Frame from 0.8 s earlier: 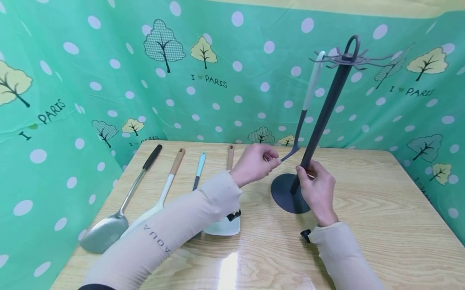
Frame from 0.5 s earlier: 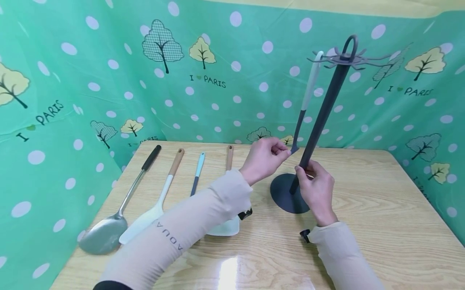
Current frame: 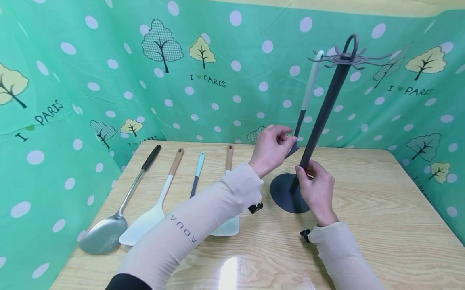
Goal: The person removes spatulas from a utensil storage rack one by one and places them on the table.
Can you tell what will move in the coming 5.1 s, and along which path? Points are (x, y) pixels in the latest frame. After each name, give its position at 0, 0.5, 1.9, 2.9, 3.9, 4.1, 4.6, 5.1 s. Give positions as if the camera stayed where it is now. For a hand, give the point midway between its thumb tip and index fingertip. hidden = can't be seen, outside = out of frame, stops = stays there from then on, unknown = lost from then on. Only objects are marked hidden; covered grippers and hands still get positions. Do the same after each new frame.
large dark spatula with mint handle: (299, 124) (300, 123) (296, 126) (291, 120) (274, 132) (273, 135) (269, 141) (267, 149)
left hand: (293, 134) (299, 126) (297, 130) (292, 124) (276, 133) (274, 136) (271, 142) (269, 150)

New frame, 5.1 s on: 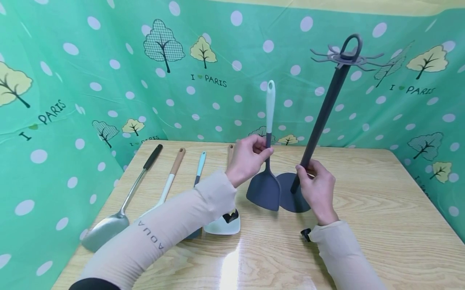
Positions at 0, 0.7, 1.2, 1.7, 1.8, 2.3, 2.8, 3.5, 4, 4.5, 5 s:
large dark spatula with mint handle: (268, 148) (270, 166) (269, 174) (266, 178) (266, 178) (264, 182) (262, 185) (259, 186) (259, 187) stops
left hand: (270, 149) (270, 165) (269, 173) (267, 178) (266, 178) (265, 181) (262, 183) (258, 184) stops

